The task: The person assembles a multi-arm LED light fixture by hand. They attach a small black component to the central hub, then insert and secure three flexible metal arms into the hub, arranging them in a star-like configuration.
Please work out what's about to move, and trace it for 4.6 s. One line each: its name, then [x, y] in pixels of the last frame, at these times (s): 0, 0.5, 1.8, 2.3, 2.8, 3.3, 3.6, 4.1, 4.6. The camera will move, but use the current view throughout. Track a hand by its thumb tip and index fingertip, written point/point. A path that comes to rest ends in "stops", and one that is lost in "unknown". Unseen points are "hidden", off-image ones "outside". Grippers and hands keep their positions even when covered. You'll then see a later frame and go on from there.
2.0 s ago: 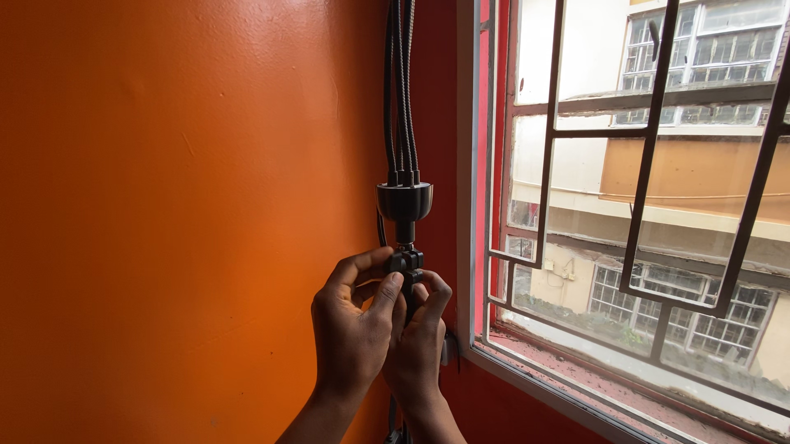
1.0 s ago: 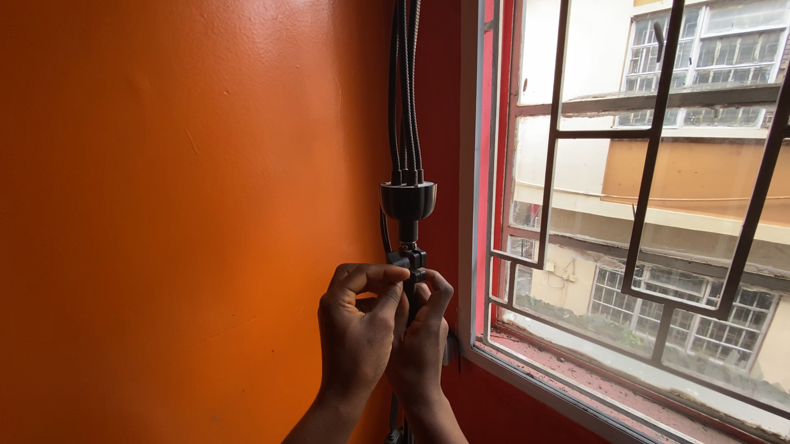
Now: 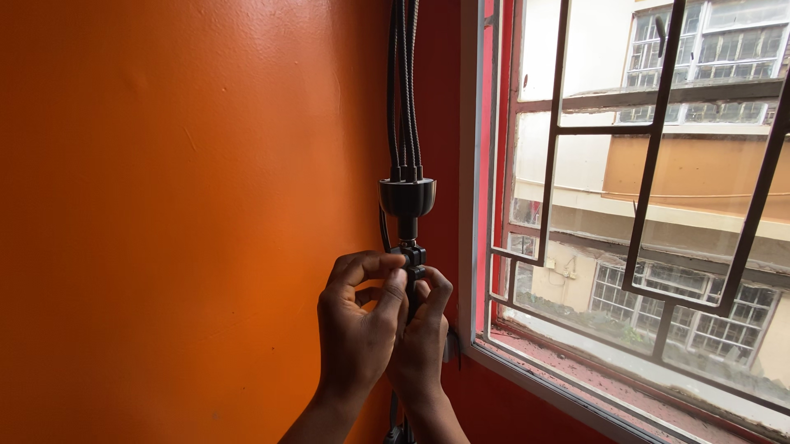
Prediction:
black multi-arm gooseneck LED lamp on stand: [407, 196] [408, 197] [397, 191] [372, 189] [371, 188] [368, 200] [373, 192] [370, 198] [378, 193]
small black clamp knob: [400, 259] [401, 262] [387, 260] [334, 267] stops
left hand: [397, 273]/[396, 262] [378, 253]/[383, 237] [396, 271]/[408, 275] [384, 274]/[389, 267] [384, 279]/[397, 278] [384, 278]/[396, 280] [385, 277]/[395, 279] [385, 278]/[394, 282] [386, 280]/[396, 286]
right hand: [393, 292]/[420, 272] [397, 288]/[418, 272] [391, 307]/[395, 304] [406, 309]/[417, 281] [330, 315]/[336, 292] [341, 326]/[345, 298] [363, 323]/[375, 251] [359, 320]/[373, 248] [364, 319]/[381, 267]

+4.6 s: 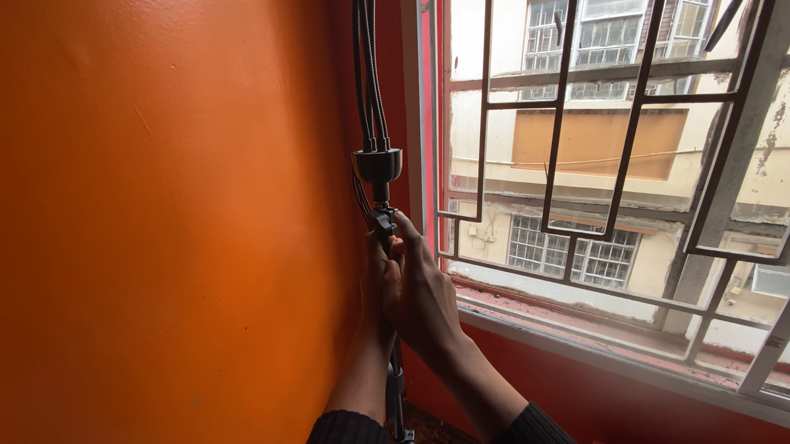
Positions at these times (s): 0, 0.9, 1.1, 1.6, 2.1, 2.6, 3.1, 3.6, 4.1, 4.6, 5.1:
black multi-arm gooseneck LED lamp on stand: [378, 166] [372, 169] [374, 170] [375, 167] [371, 168] [371, 171] [370, 168] [369, 171] [344, 162] [360, 171] [357, 169]
left hand: [396, 239]/[399, 245] [404, 245]/[389, 233] [413, 252]/[388, 225] [407, 244]/[391, 233] [394, 240]/[387, 230] [404, 245]/[385, 224] [418, 260]/[387, 234] [409, 242]/[372, 227] [382, 229]/[341, 222] [396, 246]/[367, 228] [401, 256]/[377, 239]
right hand: [395, 267]/[404, 224] [369, 236]/[369, 212] [368, 232]/[383, 227] [376, 228]/[379, 219] [374, 237]/[364, 223] [368, 237]/[378, 203] [366, 232]/[371, 232] [371, 234]/[371, 219] [342, 222]/[350, 205] [359, 228]/[371, 202] [368, 240]/[365, 200]

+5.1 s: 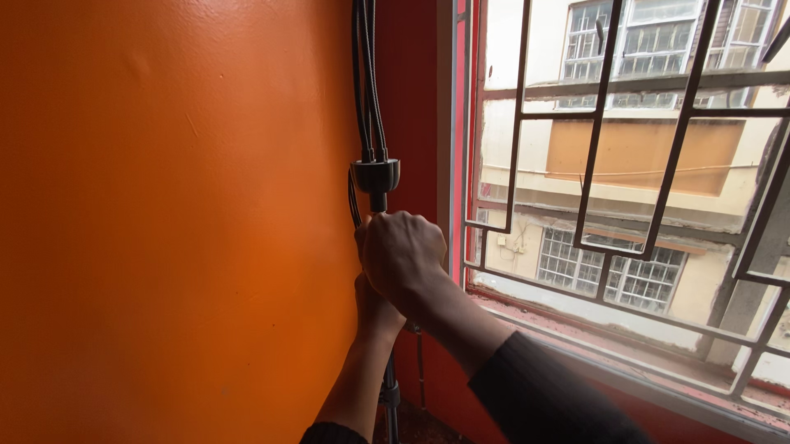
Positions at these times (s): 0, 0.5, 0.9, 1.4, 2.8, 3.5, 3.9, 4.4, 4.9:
black multi-arm gooseneck LED lamp on stand: [375, 175] [374, 179] [362, 176] [363, 179] [361, 181] [361, 185] [363, 185] [380, 172] [395, 180]
small black clamp knob: hidden hidden hidden hidden [368, 236] [375, 237] [375, 237] [375, 237] [401, 238]
left hand: [418, 268]/[393, 248] [418, 272]/[392, 257] [403, 264]/[376, 249] [403, 268]/[378, 254] [336, 285]/[327, 252] [375, 255]/[379, 259] [380, 257]/[379, 254] [365, 282]/[364, 290] [408, 237]/[389, 239]
right hand: [383, 250]/[380, 208] [372, 218]/[378, 258] [362, 219]/[374, 262] [360, 221]/[363, 275] [377, 241]/[339, 239] [381, 255]/[371, 222] [381, 254]/[367, 241] [382, 247]/[377, 260] [379, 274]/[409, 254]

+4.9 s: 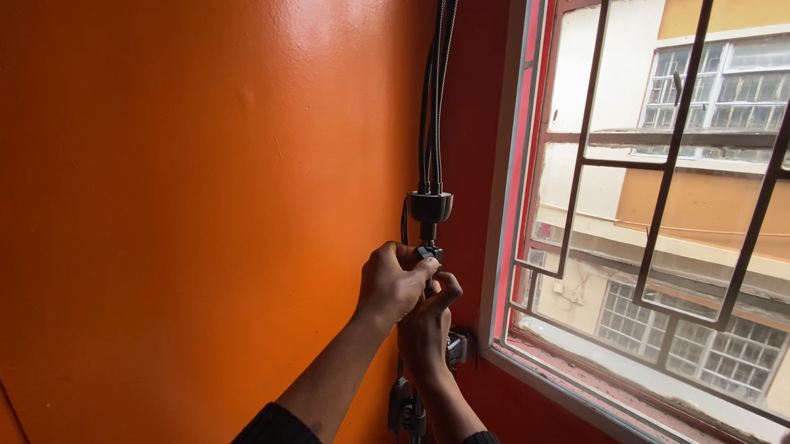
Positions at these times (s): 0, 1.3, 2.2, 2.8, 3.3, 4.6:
left hand: [432, 258]/[416, 258] [418, 239]/[419, 284] [438, 267]/[419, 271] [425, 270]/[414, 260] [427, 251]/[419, 295] [445, 259]/[421, 289]

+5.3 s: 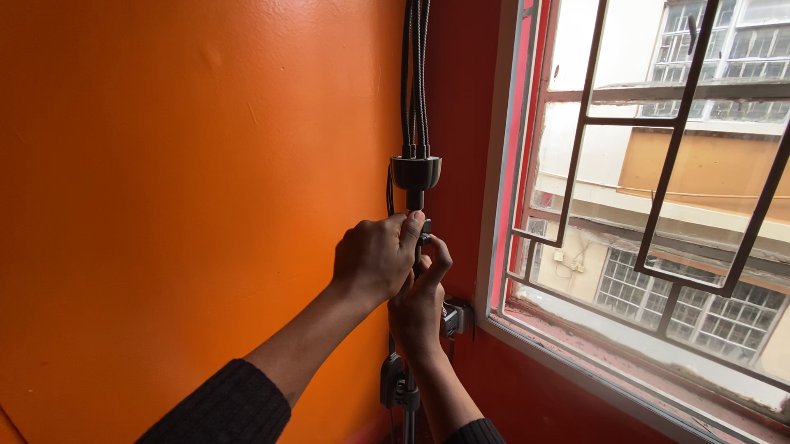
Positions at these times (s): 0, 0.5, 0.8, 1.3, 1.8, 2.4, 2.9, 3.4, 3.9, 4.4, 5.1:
black multi-arm gooseneck LED lamp on stand: [415, 173] [415, 173] [413, 173] [412, 172] [410, 176] [411, 175] [405, 176] [402, 182] [406, 184] [402, 184] [399, 194]
left hand: [417, 213]/[410, 246] [396, 214]/[418, 246] [405, 209]/[406, 253] [420, 187]/[393, 204] [441, 162]/[395, 159] [439, 163]/[407, 162] [440, 145]/[378, 111] [422, 60]/[408, 81] [419, 49]/[421, 89] [410, 44]/[411, 89] outside
right hand: [403, 265]/[430, 240] [399, 268]/[430, 239] [401, 265]/[427, 240] [401, 263]/[426, 242] [399, 264]/[425, 241] [398, 264]/[424, 242] [393, 261]/[417, 240] [395, 272]/[420, 249] [424, 252]/[444, 232] [360, 177]/[407, 156] [363, 182]/[403, 171]

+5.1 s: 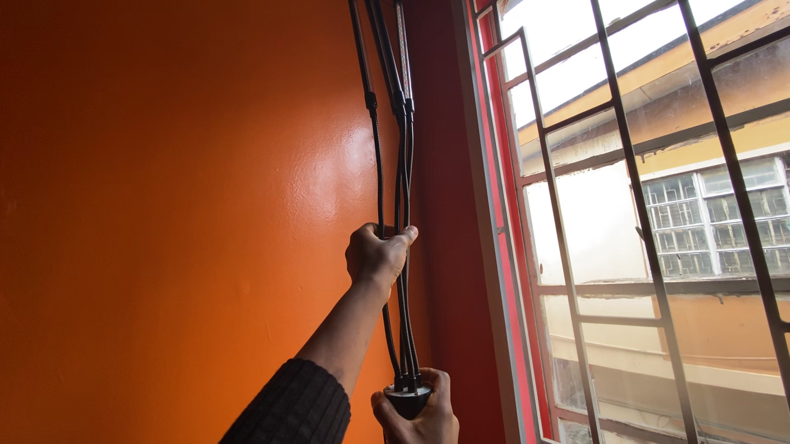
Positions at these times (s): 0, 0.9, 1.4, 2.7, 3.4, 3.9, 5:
black multi-arm gooseneck LED lamp on stand: [407, 400] [407, 392] [408, 393] [410, 395] [412, 386] [411, 388] [424, 406]
left hand: [412, 228]/[398, 243] [413, 220]/[392, 239] [402, 218]/[407, 238] [394, 212]/[398, 251] [369, 209]/[389, 246] [371, 211]/[389, 227] [384, 224]/[399, 249]
right hand: [376, 388]/[412, 373] [379, 377]/[416, 362] [379, 383]/[416, 366] [378, 384]/[418, 369] [404, 365]/[425, 365] [408, 244]/[406, 251] [417, 265]/[423, 262]

